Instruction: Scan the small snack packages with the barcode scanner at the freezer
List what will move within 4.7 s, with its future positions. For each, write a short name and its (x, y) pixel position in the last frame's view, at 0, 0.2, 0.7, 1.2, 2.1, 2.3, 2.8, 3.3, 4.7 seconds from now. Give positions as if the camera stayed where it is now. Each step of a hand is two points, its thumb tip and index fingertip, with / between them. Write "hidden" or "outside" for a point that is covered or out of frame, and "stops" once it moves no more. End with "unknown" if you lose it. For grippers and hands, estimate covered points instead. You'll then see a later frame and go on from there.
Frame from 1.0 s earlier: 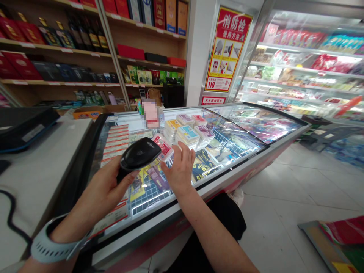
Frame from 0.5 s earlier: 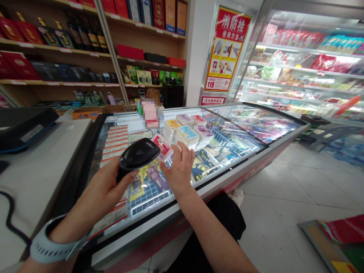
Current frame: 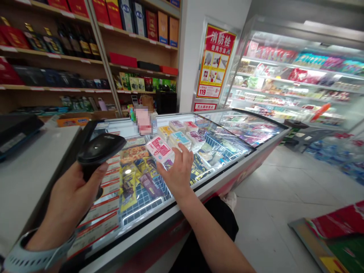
black barcode scanner: (100, 151) (95, 151) (96, 150) (127, 165) (200, 203) (233, 188) (225, 156) (213, 163) (199, 166)
red-label snack pack: (160, 152) (177, 140) (198, 136) stops
blue-label snack pack: (181, 139) (181, 139) (181, 139) (181, 139) (181, 139) (181, 139) (181, 139) (181, 138) (146, 159)
right hand: (159, 161)/(172, 149) (176, 150)/(187, 141) (197, 139)/(206, 137) (204, 154)/(205, 149) (195, 226)/(183, 206) (231, 198)/(220, 200) (219, 165)/(217, 164) (208, 169)/(204, 167) (192, 176)/(192, 178)

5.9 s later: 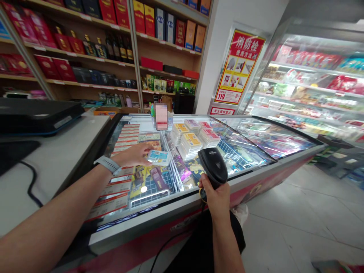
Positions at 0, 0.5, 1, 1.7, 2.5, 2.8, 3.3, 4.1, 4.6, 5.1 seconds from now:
black barcode scanner: (213, 167) (197, 166) (178, 169) (184, 170) (190, 172) (192, 172) (197, 172) (202, 170) (208, 171) (206, 172)
blue-label snack pack: (159, 157) (163, 138) (162, 138) (142, 132) (131, 140) (131, 140) (134, 138) (145, 130) stops
left hand: (151, 162)/(155, 151) (155, 146)/(154, 132) (155, 144)/(154, 132) (146, 140)/(132, 133) (129, 144)/(119, 142) (129, 143)/(122, 138) (128, 144)/(126, 135) (168, 143)/(163, 133) (195, 146)/(185, 127) (193, 149)/(177, 137)
right hand: (202, 174)/(201, 180) (186, 175)/(188, 177) (172, 184)/(174, 180) (176, 183)/(177, 180) (183, 184)/(185, 182) (185, 183)/(187, 181) (190, 184)/(190, 182) (196, 181)/(195, 178) (201, 181)/(201, 177) (199, 181)/(199, 179)

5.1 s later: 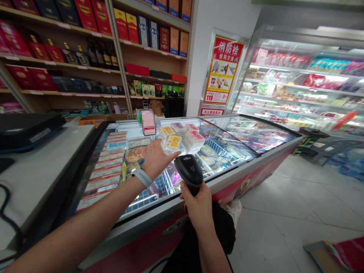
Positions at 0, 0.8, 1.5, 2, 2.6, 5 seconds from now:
black barcode scanner: (189, 172) (184, 174) (174, 178) (172, 158) (163, 158) (200, 174)
yellow-label snack pack: (173, 143) (155, 148) (147, 146) (142, 143) (138, 140) hidden
left hand: (178, 151)/(162, 141) (150, 159)/(148, 143) (141, 158)/(141, 141) (138, 154)/(135, 137) (135, 152)/(130, 135) unknown
right hand: (182, 181)/(184, 179) (176, 187)/(179, 185) (169, 191)/(172, 189) (171, 171)/(173, 167) (161, 170)/(164, 166) (192, 182)/(191, 188)

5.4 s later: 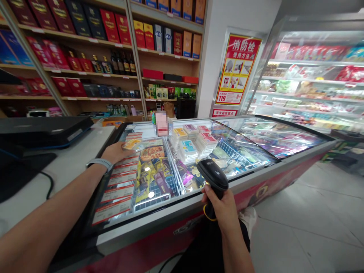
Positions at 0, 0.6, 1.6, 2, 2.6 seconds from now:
blue-label snack pack: (189, 146) (189, 146) (189, 146) (189, 146) (181, 147)

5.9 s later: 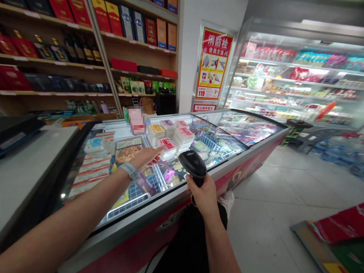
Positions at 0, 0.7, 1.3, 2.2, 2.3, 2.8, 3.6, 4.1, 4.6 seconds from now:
black barcode scanner: (193, 166) (186, 168) (167, 131) (145, 152) (145, 151) (146, 150) (145, 153) (142, 163) (143, 163)
red-label snack pack: (167, 144) (159, 148) (116, 141) (114, 140) (114, 139) (113, 139) (114, 140) (96, 140) (97, 142)
left hand: (167, 148)/(160, 156) (157, 155)/(151, 155) (117, 148)/(114, 150) (111, 144)/(112, 144) (111, 144)/(111, 143) (109, 142)/(110, 141) (109, 143)/(109, 142) (88, 142)/(87, 143) (107, 148)/(76, 139)
right hand: (188, 176)/(190, 175) (187, 182)/(187, 174) (180, 145)/(172, 129) (157, 161)/(151, 154) (155, 161)/(150, 154) (155, 161)/(152, 153) (156, 162)/(151, 155) (156, 169)/(148, 159) (157, 170)/(150, 159)

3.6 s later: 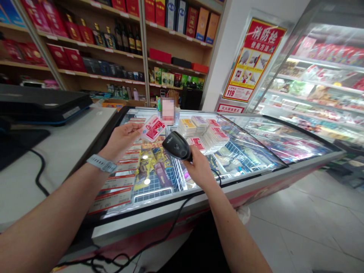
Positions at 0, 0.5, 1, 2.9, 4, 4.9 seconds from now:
black barcode scanner: (177, 147) (173, 157) (174, 158) (256, 160) (221, 153) (188, 153)
red-label snack pack: (153, 129) (133, 125) stops
red-label snack pack: (197, 143) (197, 143) (197, 143) (196, 143) (163, 136) (161, 134)
left hand: (147, 130)/(146, 129) (126, 125)/(125, 125) (141, 134)/(117, 121) (202, 151)/(190, 152) (158, 139)/(152, 141) (152, 137)/(150, 140)
right hand: (186, 160)/(183, 151) (186, 166)/(180, 155) (186, 168)/(181, 155) (250, 174)/(254, 163) (224, 168)/(224, 157) (200, 167)/(195, 158)

